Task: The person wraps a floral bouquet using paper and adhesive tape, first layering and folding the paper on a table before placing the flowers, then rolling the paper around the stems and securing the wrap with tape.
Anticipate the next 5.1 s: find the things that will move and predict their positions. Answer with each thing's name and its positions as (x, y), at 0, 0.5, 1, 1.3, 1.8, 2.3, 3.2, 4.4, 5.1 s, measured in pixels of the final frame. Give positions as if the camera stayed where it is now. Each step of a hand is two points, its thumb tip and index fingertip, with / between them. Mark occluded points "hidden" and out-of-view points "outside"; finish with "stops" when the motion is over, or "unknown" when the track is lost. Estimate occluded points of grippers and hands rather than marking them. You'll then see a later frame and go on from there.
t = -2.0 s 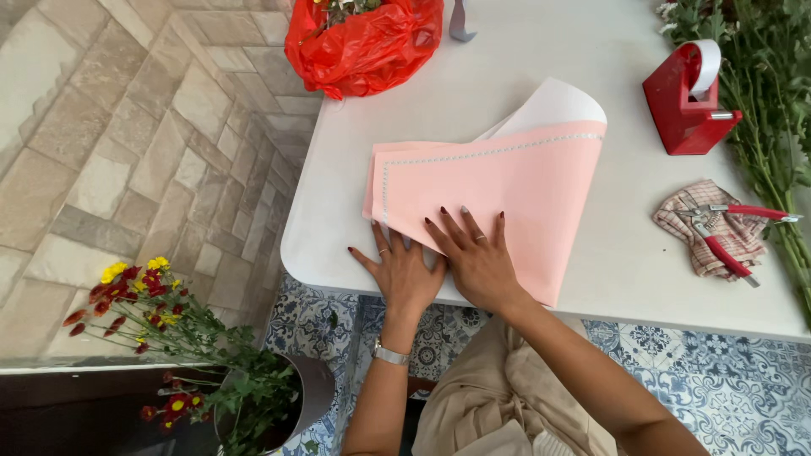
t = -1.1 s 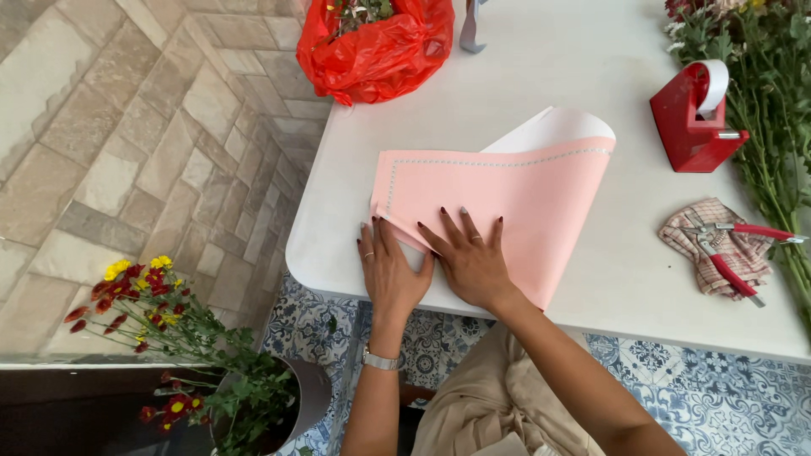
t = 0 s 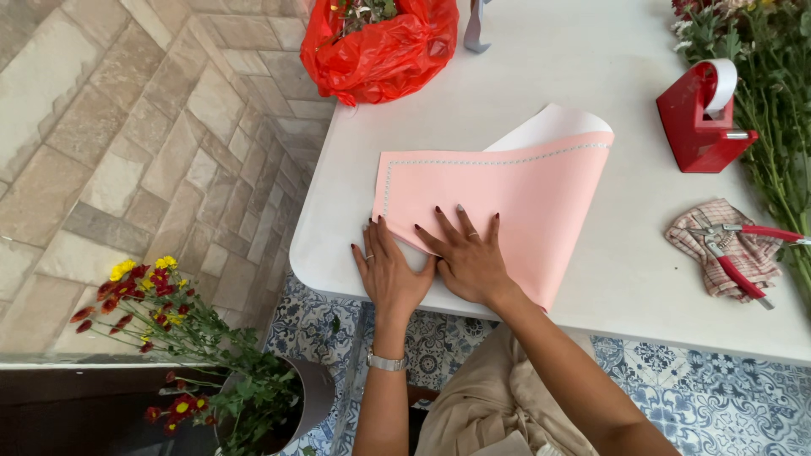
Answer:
pink and white wrapping paper: (504, 203) (508, 199) (510, 197) (510, 198) (564, 173) (601, 192) (560, 204) (574, 205) (602, 223)
left hand: (435, 255)/(383, 221) (423, 225)/(405, 207) (422, 225)/(405, 201) (421, 225)/(396, 193) (501, 259)/(483, 215) (499, 290)/(481, 237) (515, 268)/(498, 221) (372, 230)/(351, 203) (622, 310)/(624, 260)
right hand: (445, 261)/(416, 232) (443, 261)/(421, 232) (436, 258)/(420, 231) (430, 255)/(425, 224) (626, 228)/(614, 218) (752, 270)/outside (751, 294)/outside (646, 268)/(657, 226) outside

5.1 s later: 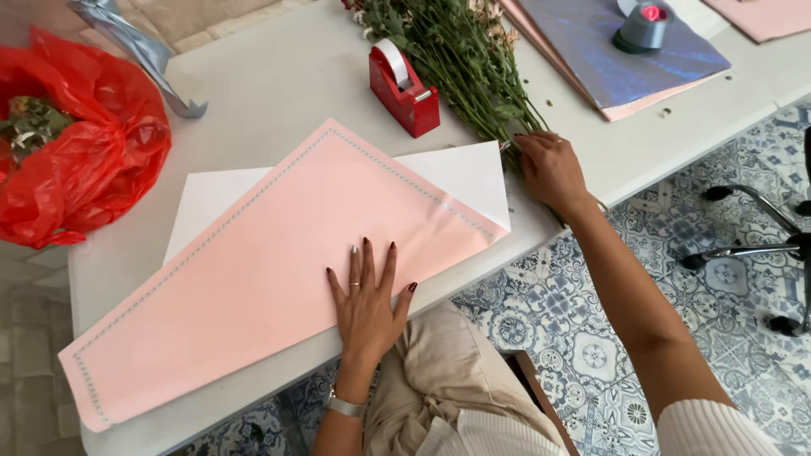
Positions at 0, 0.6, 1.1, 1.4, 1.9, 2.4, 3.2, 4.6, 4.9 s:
bunch of yellow, white and red flowers: (463, 89) (457, 78) (494, 70) (477, 64) (453, 67) (434, 68) (297, 173) stops
left hand: (414, 286)/(393, 245) (415, 284)/(393, 244) (415, 284)/(393, 245) (414, 285)/(392, 246) (414, 287)/(392, 246) (413, 285)/(391, 246) (332, 298)/(294, 276) (338, 298)/(311, 271) (338, 299)/(311, 271)
right hand: (520, 152)/(511, 140) (505, 154)/(507, 127) (522, 123)/(518, 122) (503, 126)/(498, 131) (494, 140)/(481, 140) (463, 150)/(463, 152) (353, 272)/(343, 277) (340, 268)/(337, 223) (342, 266)/(339, 223)

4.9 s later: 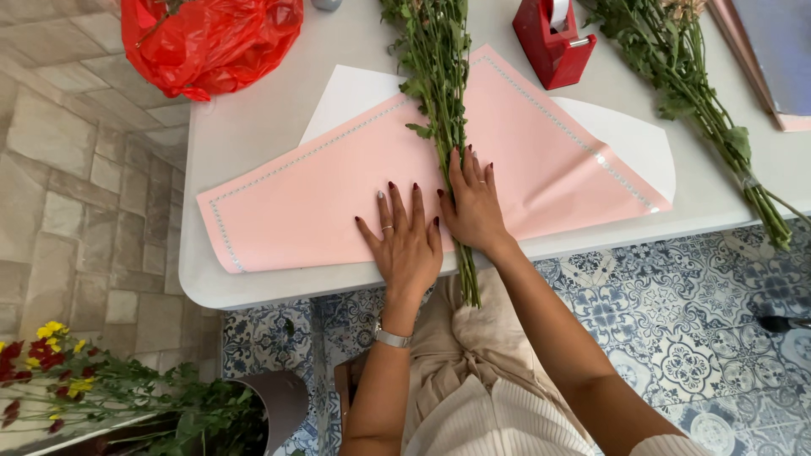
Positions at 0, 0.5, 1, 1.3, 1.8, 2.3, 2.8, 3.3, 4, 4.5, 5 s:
left hand: (434, 221)/(416, 187) (435, 223)/(416, 190) (435, 233)/(416, 197) (436, 233)/(416, 198) (280, 273)/(219, 299) (301, 271)/(273, 291) (308, 266)/(276, 267) (474, 226)/(439, 185) (469, 236)/(462, 191) (468, 235)/(461, 188) (470, 244)/(459, 195)
right hand: (441, 193)/(453, 149) (441, 193)/(452, 148) (437, 193)/(449, 149) (437, 193)/(444, 152) (435, 192)/(438, 153) (435, 194)/(436, 153) (434, 200)/(435, 154) (433, 185)/(442, 143) (594, 198)/(656, 204) (578, 181)/(595, 170) (529, 173)/(535, 144)

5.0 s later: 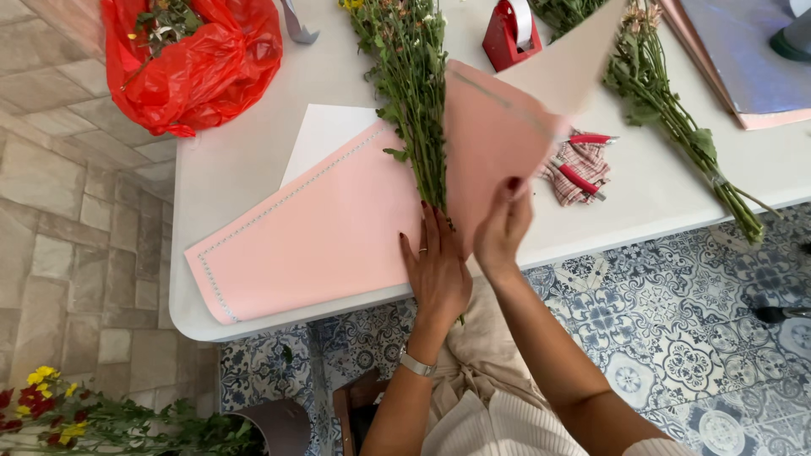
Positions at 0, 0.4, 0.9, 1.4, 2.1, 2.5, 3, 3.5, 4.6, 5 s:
pink and white wrapping paper: (412, 190) (355, 201) (359, 202) (425, 197) (441, 184) (443, 183) (369, 189) (362, 182) (358, 183) (356, 187)
bunch of yellow, white and red flowers: (413, 110) (413, 110) (413, 110) (400, 116) (398, 112) (399, 112) (367, 73) (331, 65) stops
left hand: (455, 258)/(441, 212) (447, 253)/(433, 205) (458, 264)/(445, 213) (455, 234)/(451, 193) (454, 232)/(447, 195) (457, 234)/(443, 194) (468, 230)/(444, 195) (323, 234)/(302, 230) (306, 269)/(295, 244) (303, 268)/(268, 237)
right hand: (506, 186)/(509, 158) (343, 235)/(326, 199) (371, 222)/(349, 185) (584, 198)/(586, 183) (588, 201)/(598, 183) (588, 210)/(596, 191) (430, 194)/(408, 157) (336, 258)/(312, 226) (347, 262)/(336, 239) (350, 268)/(341, 259)

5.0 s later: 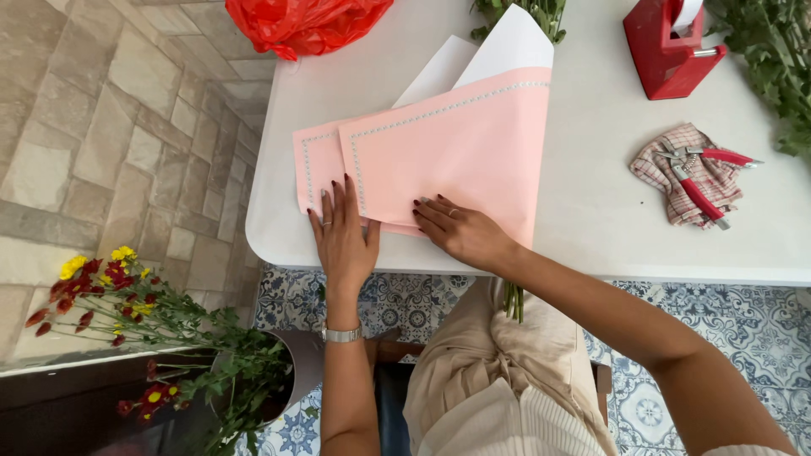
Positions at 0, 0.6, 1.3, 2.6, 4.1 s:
left hand: (376, 219)/(351, 179) (384, 235)/(391, 210) (387, 228)/(378, 201) (448, 266)/(449, 230) (364, 236)/(362, 217)
right hand: (423, 230)/(416, 219) (415, 234)/(412, 225) (462, 242)/(441, 223) (470, 252)/(456, 226) (388, 242)/(366, 222)

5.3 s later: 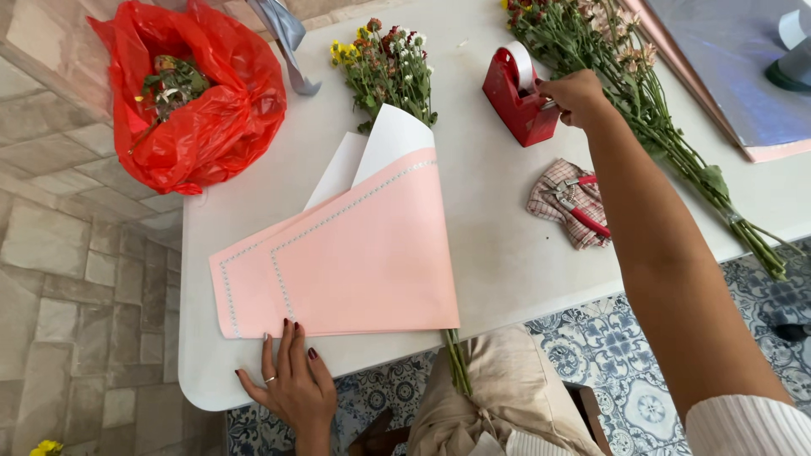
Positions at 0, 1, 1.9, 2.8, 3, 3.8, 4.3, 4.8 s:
piece of clear tape: hidden hidden (546, 108) (545, 113) (543, 131) (363, 307) (317, 286) (313, 296)
left hand: (309, 349)/(302, 330) (308, 350)/(301, 329) (308, 349)/(301, 328) (310, 348)/(300, 327) (310, 349)/(300, 327) (303, 338)/(294, 330) (306, 331)/(296, 321) (298, 293)/(283, 289)
right hand: (536, 83)/(565, 89) (548, 78)/(555, 85) (547, 110)/(559, 125) (542, 113)/(553, 122) (543, 132)/(545, 138) (390, 324)/(376, 315) (335, 299)/(323, 288) (334, 308)/(320, 296)

